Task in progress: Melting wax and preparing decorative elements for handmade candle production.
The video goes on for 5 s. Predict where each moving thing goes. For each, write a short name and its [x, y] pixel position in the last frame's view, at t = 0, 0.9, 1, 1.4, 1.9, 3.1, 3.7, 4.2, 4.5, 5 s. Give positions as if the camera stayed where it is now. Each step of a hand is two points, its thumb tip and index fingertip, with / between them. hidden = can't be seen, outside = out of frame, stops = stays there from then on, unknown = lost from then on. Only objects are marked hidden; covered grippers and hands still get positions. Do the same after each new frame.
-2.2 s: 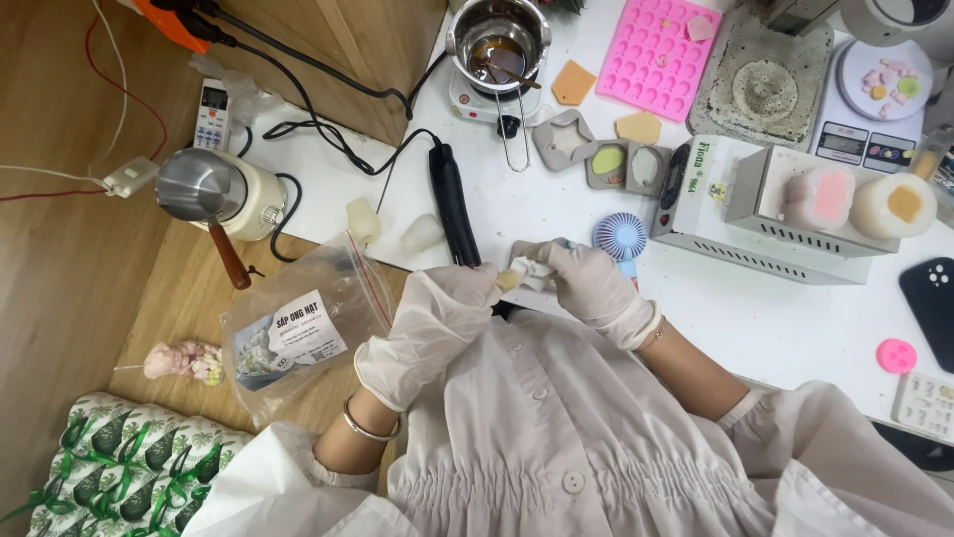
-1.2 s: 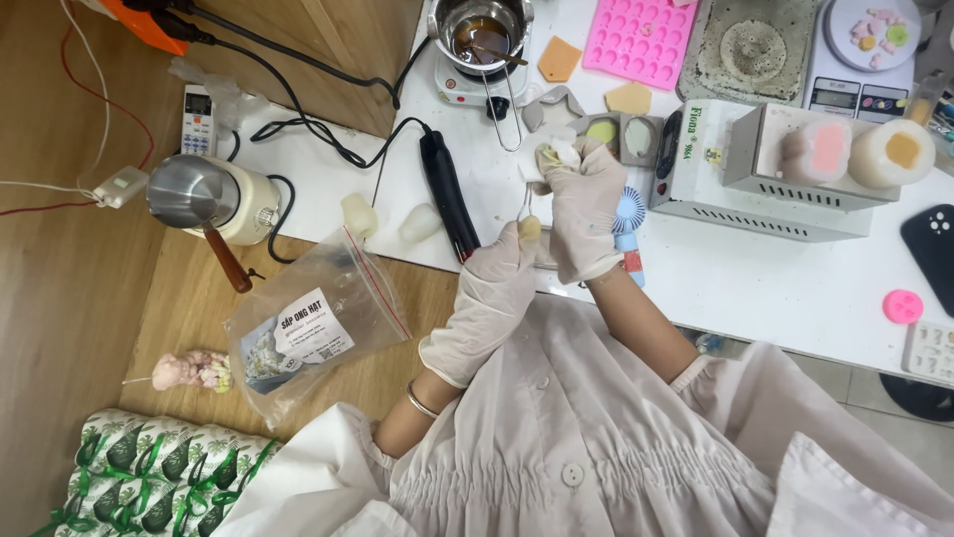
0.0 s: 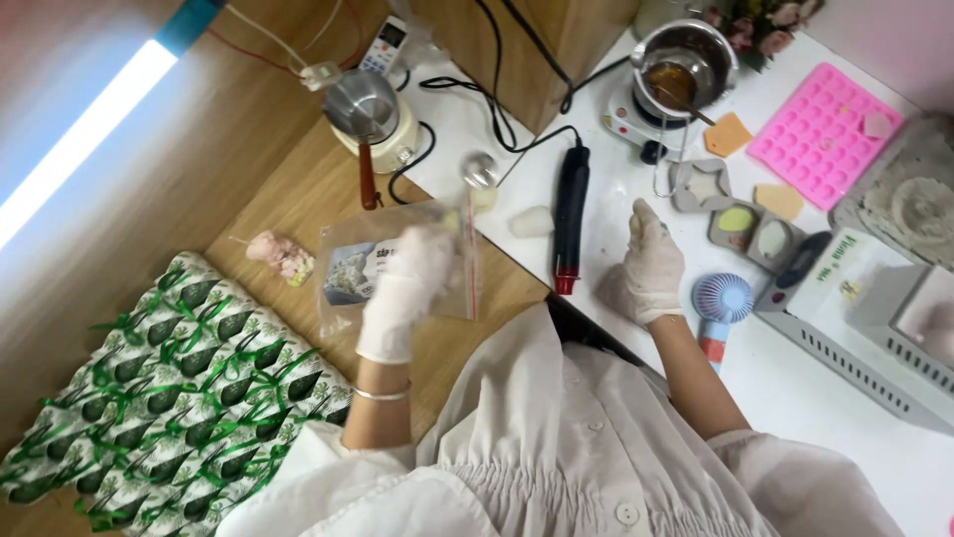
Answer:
silver metal spoon: [475, 176] [371, 94] [368, 94] [345, 117] stops
steel melting pot with wire handle: [684, 69] [684, 69] [684, 69] [684, 69] [684, 69] [673, 39] [685, 41] stops
gold stirring spoon: [696, 113] [696, 113] [696, 113] [696, 113] [665, 122] [692, 69] [671, 99] [674, 87] stops
left hand: [453, 234]/[464, 260] [319, 65]/[337, 129] [299, 59]/[323, 126] [434, 193]/[436, 236] [620, 251]/[623, 238] [674, 105]/[677, 125] stops
right hand: [639, 223]/[644, 201] [654, 226]/[673, 200] [665, 225]/[685, 201] [692, 201]/[747, 173] [670, 124]/[699, 66] [738, 29]/[725, 26] [723, 52]/[717, 63] [721, 43]/[720, 43] [720, 52]/[727, 54] [721, 62]/[735, 59]

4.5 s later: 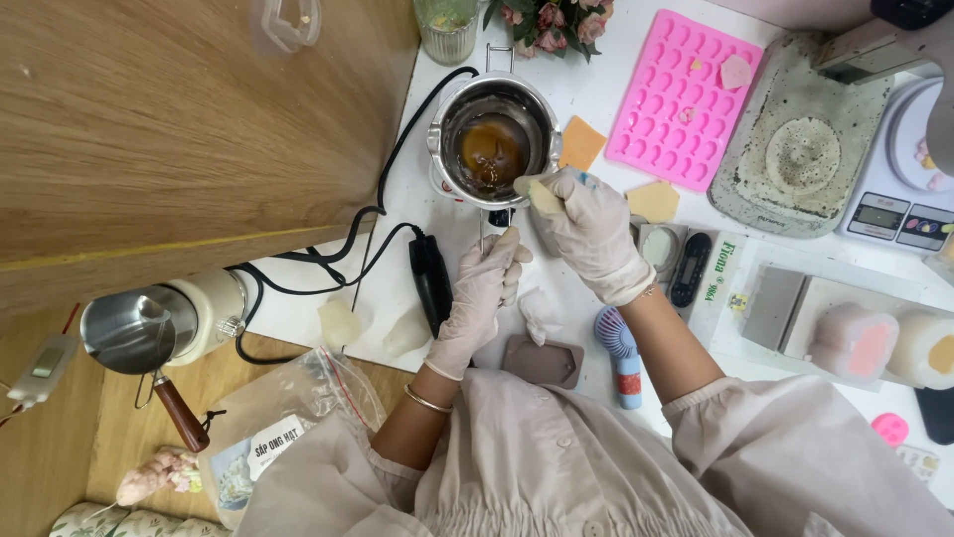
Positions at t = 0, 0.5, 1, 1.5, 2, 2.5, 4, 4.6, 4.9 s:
steel melting pot with wire handle: [493, 140] [493, 139] [488, 144] [476, 147] stops
gold stirring spoon: [504, 185] [512, 183] [528, 117] [497, 131] [503, 142] [493, 149] [500, 148] [503, 174] [501, 187]
right hand: [529, 195]/[539, 196] [535, 207]/[551, 201] [564, 128]/[564, 121] [527, 138]/[531, 126] [549, 143]/[529, 126] [508, 139]/[530, 126] [531, 136]/[543, 128] [536, 149]/[521, 138] [522, 138]/[540, 162]

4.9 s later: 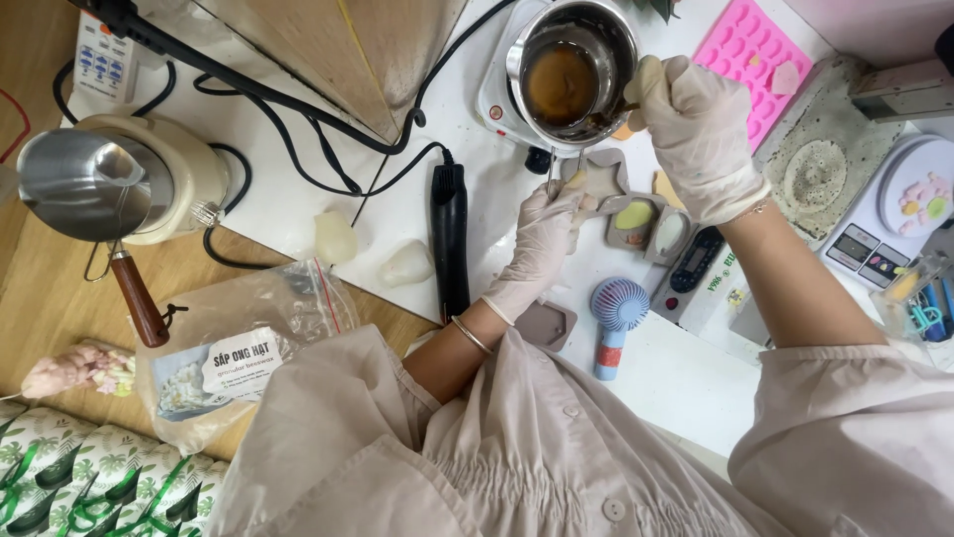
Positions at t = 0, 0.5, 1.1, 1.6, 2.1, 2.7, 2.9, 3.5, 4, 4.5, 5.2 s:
gold stirring spoon: [610, 116] [599, 74] [593, 90] [608, 104] [618, 82] [606, 90] [610, 69] [610, 93] [608, 98] [604, 88] [599, 97]
right hand: [646, 67]/[650, 101] [632, 87]/[632, 84] [622, 96]/[618, 86] [648, 95]/[643, 88] [657, 80]/[652, 75] [642, 86]/[636, 75] [658, 78]/[643, 68] [648, 89]/[637, 77] [645, 91]/[632, 75] [657, 85]/[637, 68] [646, 98]/[628, 81]

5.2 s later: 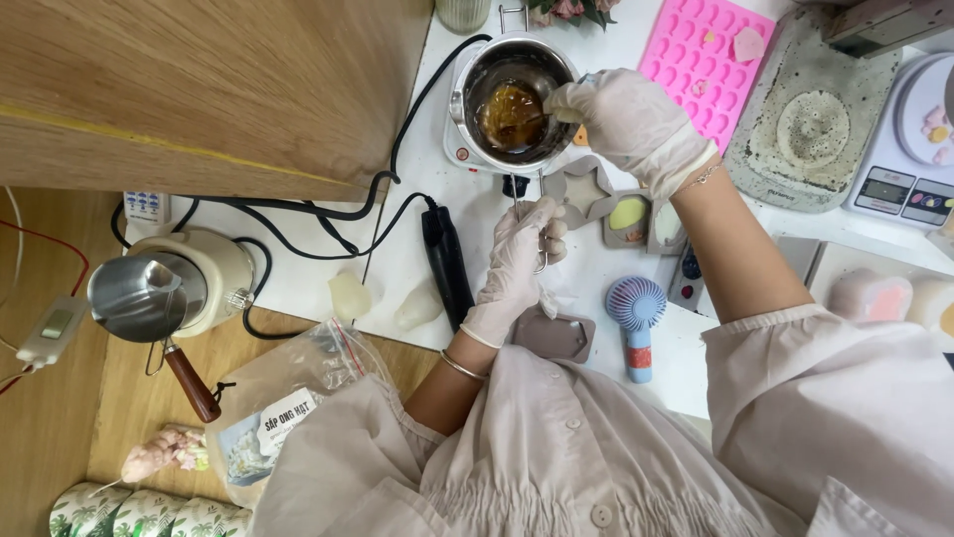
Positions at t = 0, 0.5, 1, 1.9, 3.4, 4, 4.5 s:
gold stirring spoon: [532, 119] [534, 131] [537, 126] [542, 101] [538, 127] [551, 129] [551, 116]
left hand: [548, 202]/[547, 213] [546, 202]/[544, 212] [549, 201]/[548, 212] [547, 203]/[547, 215] [548, 204]/[548, 213] [549, 222]/[539, 205] [552, 222]/[544, 201]
right hand: [574, 110]/[555, 98] [574, 114]/[555, 102] [585, 113]/[559, 100] [578, 104]/[562, 95] [562, 141]/[562, 122] [579, 127]/[580, 116] [573, 123]/[580, 116]

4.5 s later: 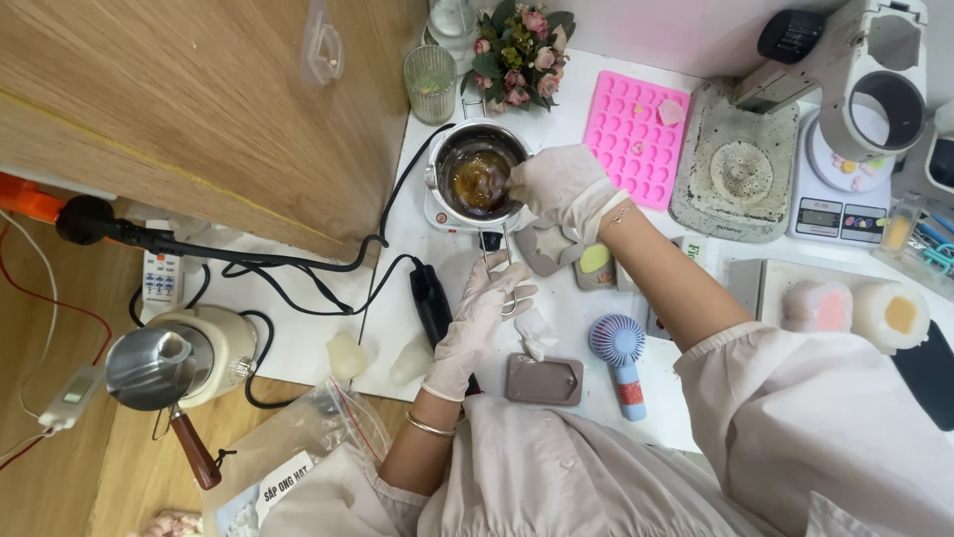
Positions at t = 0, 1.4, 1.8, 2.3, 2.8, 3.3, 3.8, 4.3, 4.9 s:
gold stirring spoon: [501, 183] [515, 166] [505, 190] [506, 189] [507, 185] [510, 187] [529, 207] [540, 277] hidden
left hand: [515, 273]/[509, 257] [520, 286]/[509, 260] [520, 285]/[510, 260] [523, 285]/[511, 262] [521, 284]/[510, 263] [521, 285]/[509, 265] [521, 310]/[504, 282] [498, 423]/[490, 405] outside
right hand: [520, 188]/[525, 181] [532, 176]/[534, 173] [531, 182]/[532, 178] [522, 192]/[526, 185] [525, 194]/[524, 185] [522, 192]/[525, 186] [544, 226]/[545, 197] [597, 409]/[584, 398] outside

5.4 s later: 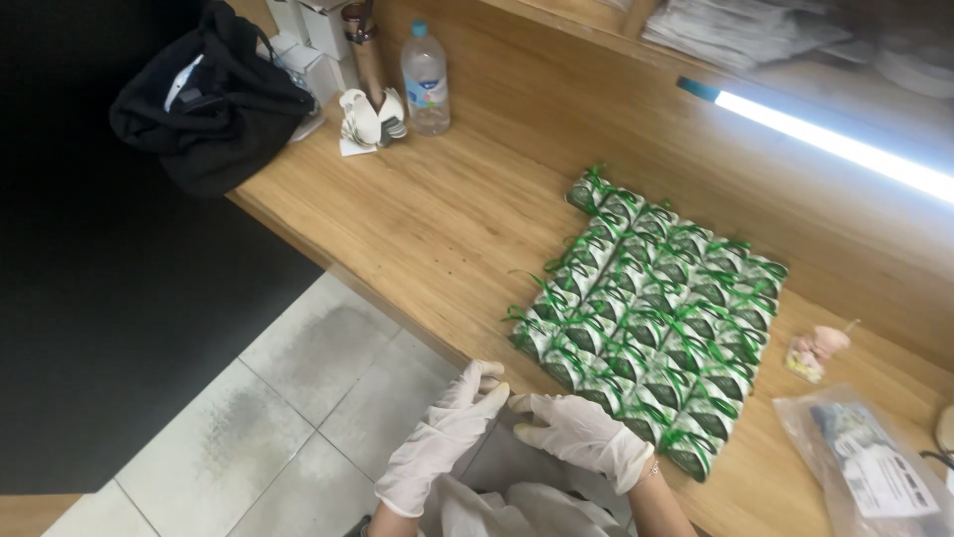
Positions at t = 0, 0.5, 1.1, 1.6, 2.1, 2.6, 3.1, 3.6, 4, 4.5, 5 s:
clear zip bag of dried purple flowers: hidden outside outside outside [410, 0] [437, 143] [458, 128] [469, 137] [467, 132] [468, 126] [465, 116]
left hand: [503, 393]/[498, 373] [409, 176]/[402, 144] outside outside outside [407, 46]/[402, 45] [430, 58]/[423, 51] [406, 42]/[437, 60] [412, 56]/[433, 43] [413, 54]/[432, 33] [423, 47]/[430, 34]
right hand: [521, 435]/[515, 409] [469, 276]/[460, 253] [381, 68]/[369, 41] outside outside [433, 76]/[458, 56] [431, 92]/[439, 77] [459, 54]/[459, 50] [450, 59]/[469, 47] [448, 45]/[472, 24] [470, 11]/[473, 14]

